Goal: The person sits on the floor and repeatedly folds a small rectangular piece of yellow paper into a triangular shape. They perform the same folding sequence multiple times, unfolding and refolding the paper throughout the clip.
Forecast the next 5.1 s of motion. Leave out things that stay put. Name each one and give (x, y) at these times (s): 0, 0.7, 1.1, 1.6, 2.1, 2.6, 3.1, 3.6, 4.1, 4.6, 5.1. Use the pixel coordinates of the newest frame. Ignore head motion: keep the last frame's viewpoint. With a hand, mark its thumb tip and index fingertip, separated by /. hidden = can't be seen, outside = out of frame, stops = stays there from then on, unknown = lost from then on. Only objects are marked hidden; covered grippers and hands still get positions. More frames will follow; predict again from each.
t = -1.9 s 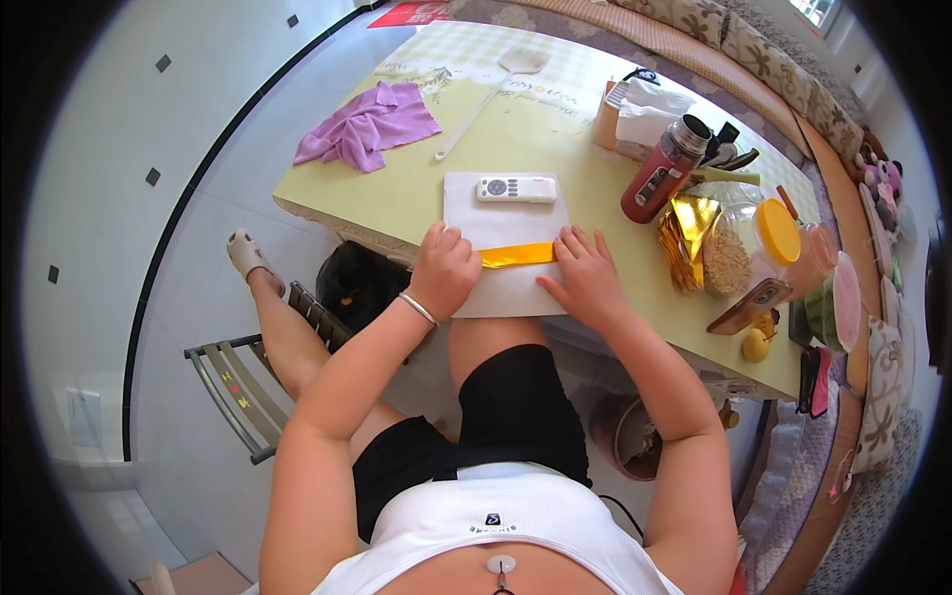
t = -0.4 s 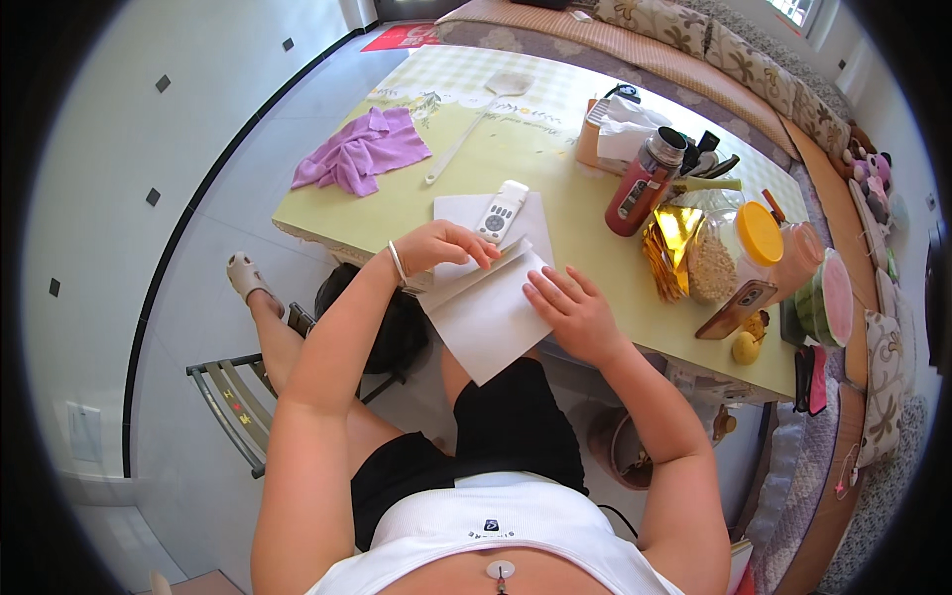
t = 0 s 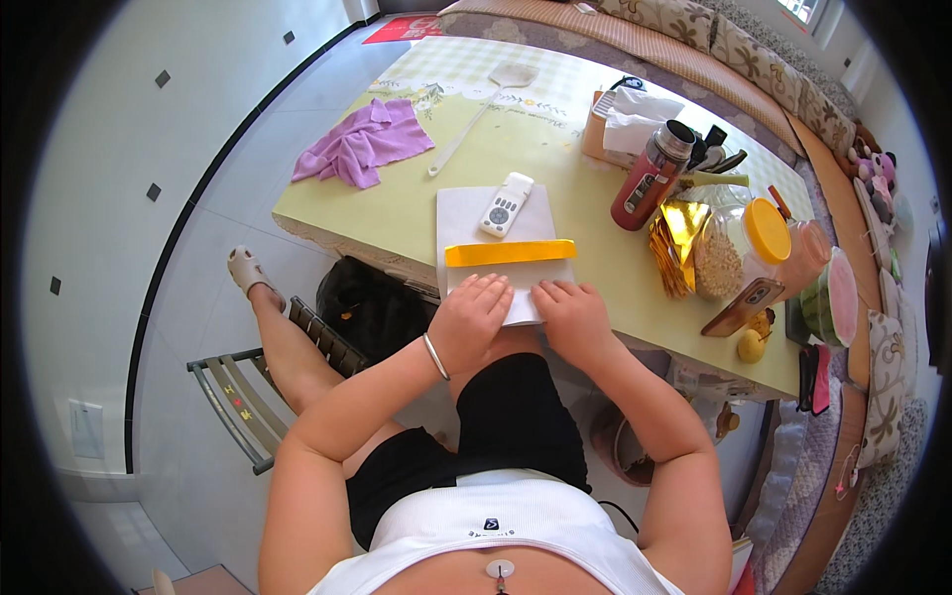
gold foil paper sheet: (509, 272) (515, 264) (516, 263) (514, 265) (509, 262) (506, 263) (505, 261) (501, 255) (486, 245) stops
left hand: (499, 328)/(505, 303) (479, 267)/(468, 265) (506, 280)/(502, 244) (531, 325)/(521, 268) (526, 322)/(517, 267) (511, 312)/(506, 267) (481, 281)/(476, 254) (456, 262)/(462, 237) (499, 279)/(496, 275) (497, 270)/(487, 276) (470, 276)/(472, 269)
right hand: (548, 313)/(540, 293) (554, 261)/(564, 264) (554, 262)/(568, 264) (567, 263)/(578, 270) (556, 259)/(574, 264) (506, 311)/(520, 253) (515, 301)/(537, 250) (528, 289)/(532, 261) (531, 275)/(531, 268) (521, 258)/(534, 241) (498, 325)/(494, 264)

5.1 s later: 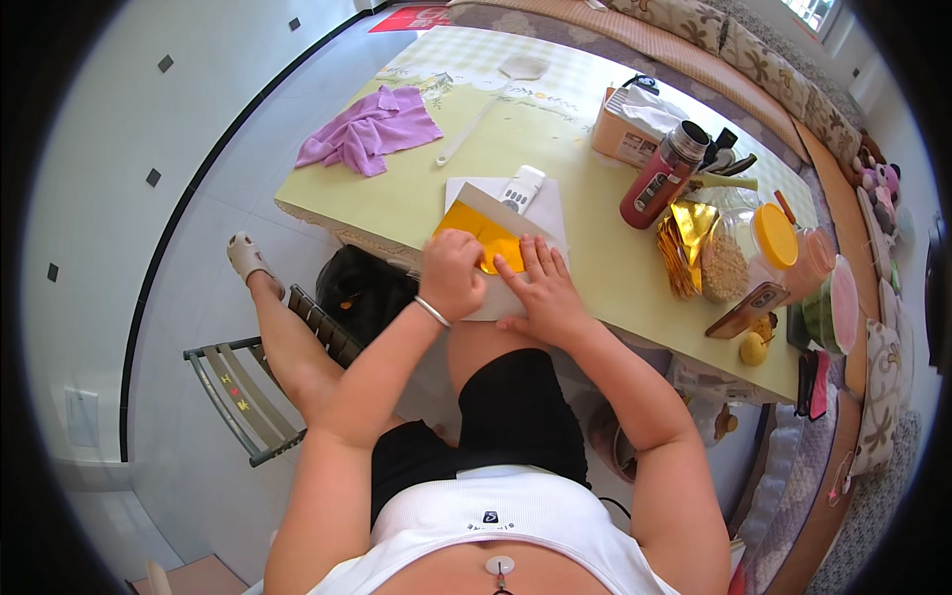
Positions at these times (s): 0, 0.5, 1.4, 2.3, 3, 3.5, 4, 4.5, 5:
gold foil paper sheet: (494, 238) (502, 253) (507, 251) (507, 255) (516, 261) (504, 259) (500, 256) (490, 285) (528, 297)
left hand: (476, 269)/(478, 262) (472, 282)/(478, 274) (479, 250)/(464, 252) (487, 252)/(478, 238) (485, 281)/(483, 251) (462, 267)/(458, 260) (443, 274)/(442, 269) (431, 296)/(426, 282) (469, 311)/(467, 305)
right hand: (503, 319)/(501, 257) (534, 294)/(525, 268) (514, 273)/(511, 254) (529, 261)/(516, 227) (543, 262)/(539, 225) (556, 266)/(554, 251) (559, 270)/(557, 260) (553, 288)/(547, 278) (585, 295)/(580, 296)

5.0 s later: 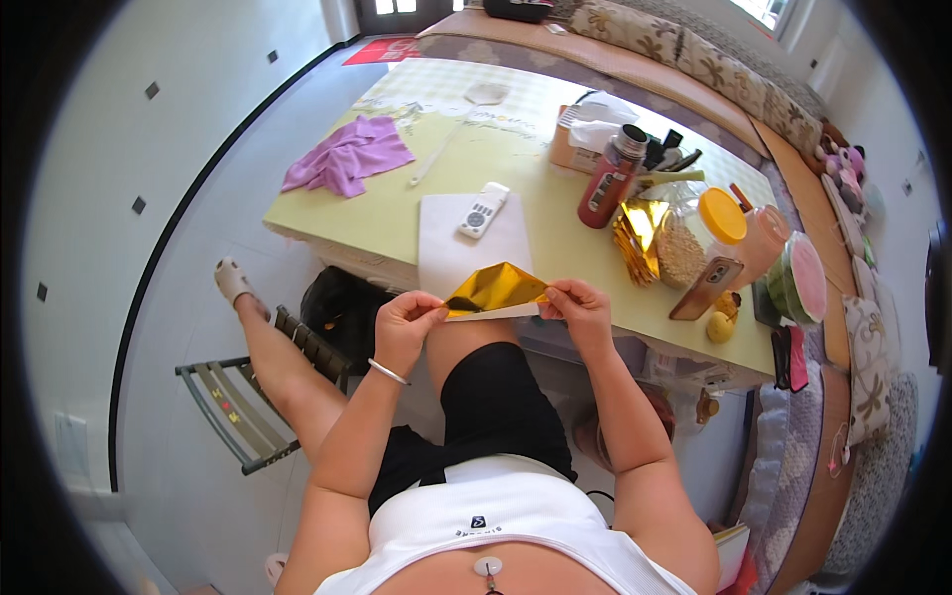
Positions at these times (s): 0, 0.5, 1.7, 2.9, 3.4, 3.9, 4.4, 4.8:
gold foil paper sheet: (497, 292) (586, 278) (643, 232) stops
gold foil paper sheet: hidden hidden hidden (475, 255) (475, 246) (487, 218) stops
white remote control: (483, 210) (483, 210) (490, 204) (483, 174) stops
stack of white-backed paper sheets: (474, 250) (474, 250) (474, 250) (474, 254) (474, 245) (486, 218) stops
left hand: (445, 309)/(443, 305) (539, 298)/(535, 294) (512, 236)/(493, 205) (467, 327)/(458, 276) (452, 294)/(459, 267) (465, 266)/(473, 241) (465, 279)/(467, 251) (463, 274)/(463, 266)
right hand: (549, 289)/(545, 290) (652, 280)/(635, 280) (617, 304)/(619, 298) (512, 316)/(498, 284) (521, 298)/(503, 276) (524, 272)/(516, 250) stops

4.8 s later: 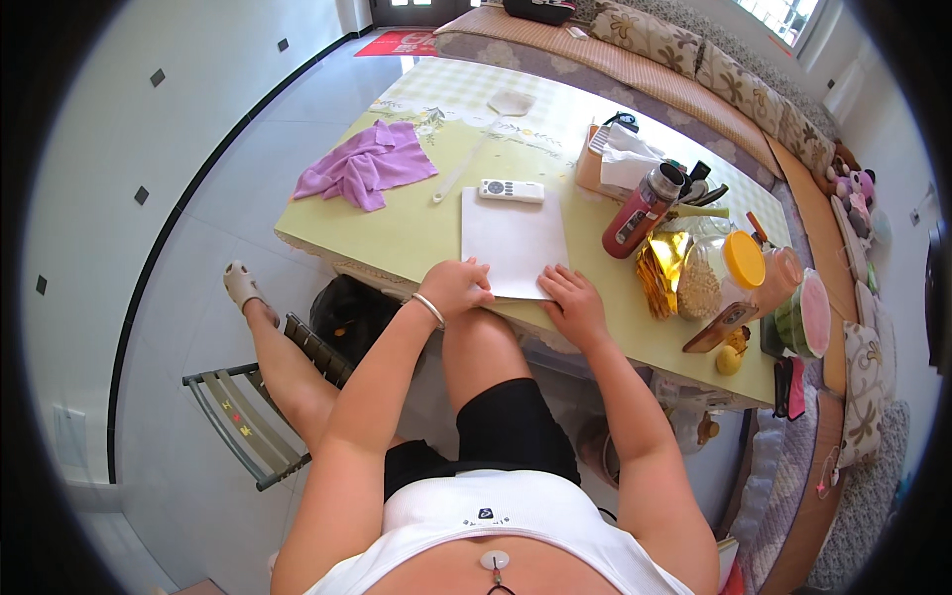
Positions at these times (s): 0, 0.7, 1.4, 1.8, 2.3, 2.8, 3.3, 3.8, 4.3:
left hand: (485, 297)/(485, 288) (482, 263)/(479, 255) (470, 246)/(452, 218) (470, 247)/(454, 218) (488, 251)/(502, 244) (475, 287)/(473, 243) (462, 236)/(457, 224) (462, 237)/(461, 242) (463, 253)/(452, 259)
right hand: (543, 303)/(543, 277) (563, 269)/(561, 261) (557, 251)/(567, 264) (554, 253)/(565, 262) (551, 250)/(565, 249) (534, 290)/(549, 248) (549, 240)/(559, 224) (559, 234)/(557, 241) (555, 259)/(561, 270)

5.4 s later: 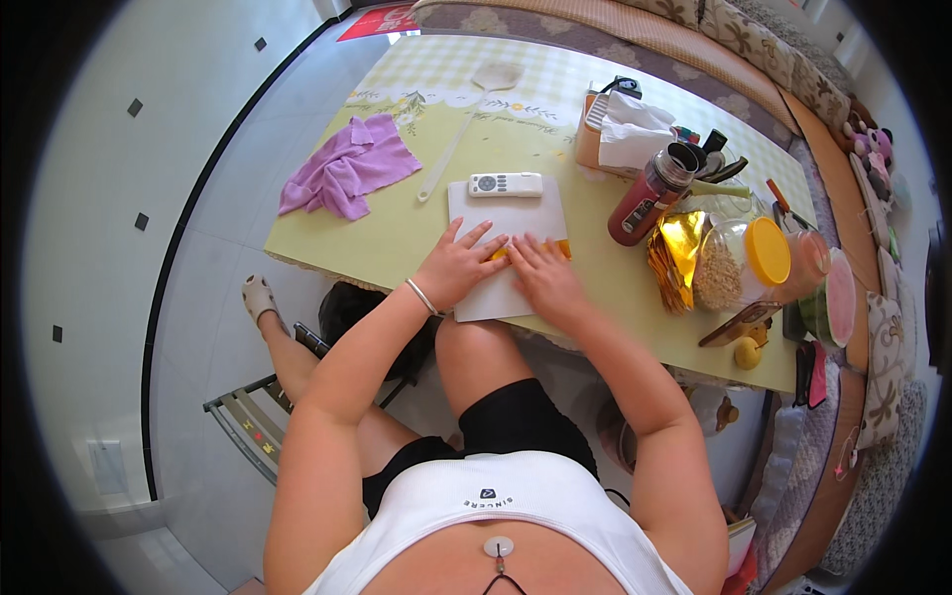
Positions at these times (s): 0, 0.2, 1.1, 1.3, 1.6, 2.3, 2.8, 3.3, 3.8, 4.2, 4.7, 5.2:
gold foil paper sheet: (510, 253) (510, 258) (515, 213) (503, 251) (500, 277) (515, 268) (512, 260) (513, 261) (510, 263) (510, 256) (504, 250) (503, 246)
left hand: (483, 268)/(510, 253) (449, 276)/(474, 255) (479, 217)/(479, 214) (460, 242)/(473, 239) (481, 268)/(486, 260) (483, 269)/(477, 263) (523, 299)/(520, 252) (527, 311)/(518, 256) (492, 316)/(483, 256) (479, 274)/(483, 240) (519, 296)/(516, 288) (523, 276)/(512, 279)
right hand: (516, 280)/(522, 240) (544, 282)/(549, 246) (560, 232)/(577, 178) (550, 258)/(542, 221) (549, 304)/(550, 294) (547, 258)/(557, 260) (553, 247)/(563, 253) (552, 247)/(565, 242) (522, 309)/(532, 260) (538, 293)/(537, 272) (545, 296)/(541, 275) (552, 264)/(560, 259)

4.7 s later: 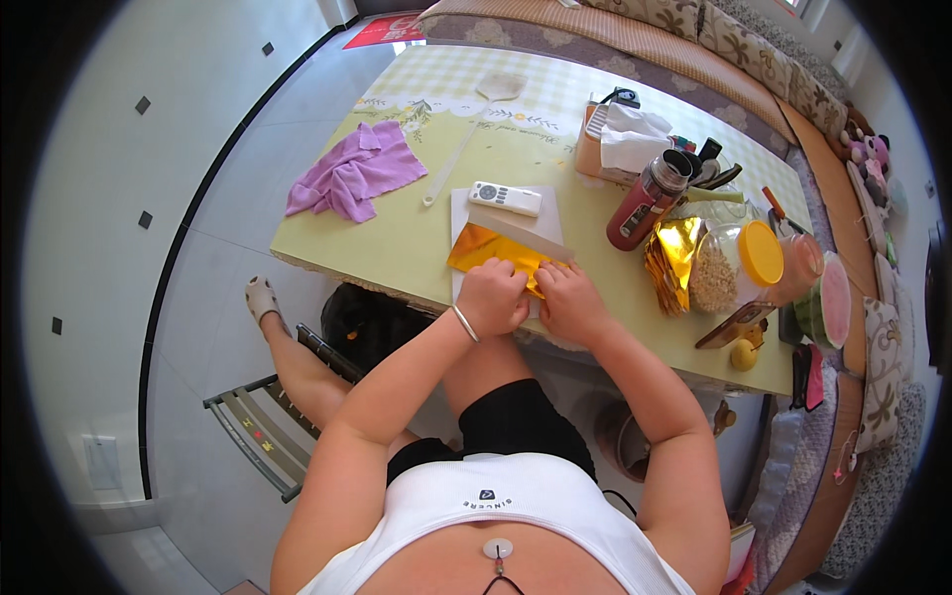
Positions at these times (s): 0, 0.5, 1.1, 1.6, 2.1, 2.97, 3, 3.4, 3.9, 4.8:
gold foil paper sheet: (506, 253) (504, 249) (503, 249) (505, 254) (505, 271) (507, 265) (507, 265) (504, 266) (515, 271) (515, 325)
left hand: (520, 297)/(516, 290) (523, 279)/(513, 282) (512, 277)/(505, 282) (469, 282)/(475, 273) (473, 296)/(480, 290) (476, 271)/(477, 253) (477, 272)/(477, 253) (481, 289)/(480, 284) (494, 261)/(490, 249) (478, 330)/(480, 305)
right hand: (544, 298)/(541, 277) (552, 267)/(559, 262) (540, 266)/(549, 243) (508, 330)/(505, 275) (517, 305)/(521, 290) (508, 287)/(509, 267) (508, 287)/(507, 264) (510, 290)/(506, 263) (536, 246)/(524, 213) (552, 336)/(553, 311)

